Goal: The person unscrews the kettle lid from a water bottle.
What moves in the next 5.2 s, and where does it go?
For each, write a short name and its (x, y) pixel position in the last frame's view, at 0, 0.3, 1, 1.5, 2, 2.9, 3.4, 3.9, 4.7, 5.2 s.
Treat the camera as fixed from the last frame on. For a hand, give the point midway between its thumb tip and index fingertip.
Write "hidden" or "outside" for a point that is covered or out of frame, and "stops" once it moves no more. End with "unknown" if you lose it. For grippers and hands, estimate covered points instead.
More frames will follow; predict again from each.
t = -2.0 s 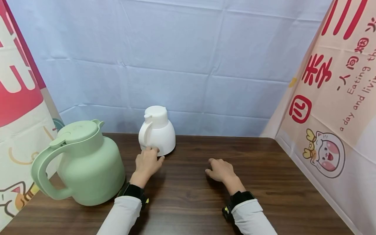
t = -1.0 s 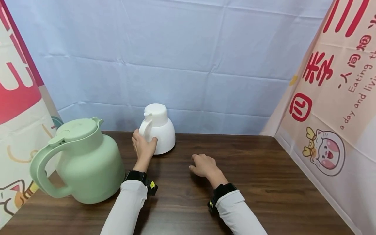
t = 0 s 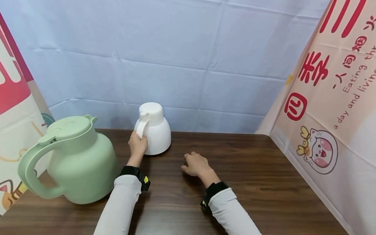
white thermos kettle: (154, 133) (154, 133) (160, 141) (165, 149) (169, 153) (179, 166) (185, 172) stops
white kettle lid: (150, 107) (151, 108) (157, 114) (163, 120) (169, 125) (180, 136) (188, 141) stops
left hand: (147, 135) (147, 136) (149, 144) (153, 149) (157, 154) (163, 168) (166, 173) (166, 173) (163, 173) (163, 173)
right hand: (187, 162) (188, 162) (191, 166) (191, 170) (192, 177) (209, 186) (214, 190) (215, 186) (213, 160) (211, 151)

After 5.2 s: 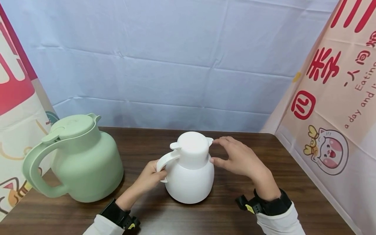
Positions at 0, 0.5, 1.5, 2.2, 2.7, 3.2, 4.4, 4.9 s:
right hand: (216, 151) (199, 145) (186, 141) stops

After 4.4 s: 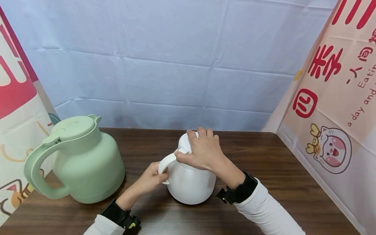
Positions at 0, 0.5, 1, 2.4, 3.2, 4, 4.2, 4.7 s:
right hand: (187, 142) (188, 143) (189, 145) (197, 157) (199, 160) (212, 155) (216, 153) (218, 148)

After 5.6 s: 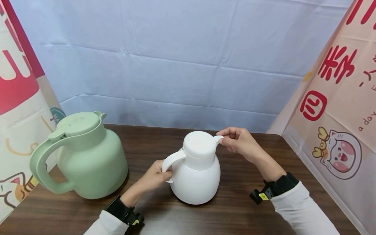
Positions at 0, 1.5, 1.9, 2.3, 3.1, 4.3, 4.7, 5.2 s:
right hand: (222, 138) (202, 128) (190, 130) (182, 138) (182, 151) (222, 152) (226, 143) (223, 140)

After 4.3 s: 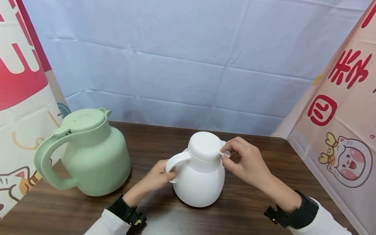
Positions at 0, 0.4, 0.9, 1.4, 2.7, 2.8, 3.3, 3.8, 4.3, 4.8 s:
white kettle lid: (205, 143) (206, 143) (205, 143) (205, 143) (203, 146) (203, 146) (203, 146) (207, 138) (217, 140) (232, 144)
right hand: (228, 155) (232, 146) (229, 143) (227, 146) (199, 151) (199, 151) (199, 151) (203, 142) (213, 143) (227, 146)

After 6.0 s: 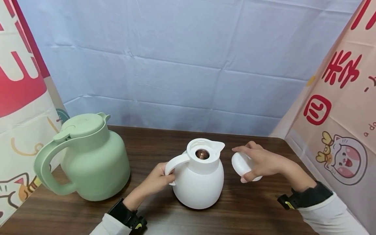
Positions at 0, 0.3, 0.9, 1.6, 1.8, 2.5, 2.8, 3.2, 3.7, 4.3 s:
white kettle lid: (246, 166) (244, 171) (248, 176) (245, 172) (247, 171) (253, 171) (254, 171) (246, 179) (243, 184) (241, 193)
right hand: (241, 164) (241, 171) (241, 179) (251, 163) (257, 167) (263, 182) (262, 183) (255, 188) (252, 189) (246, 197)

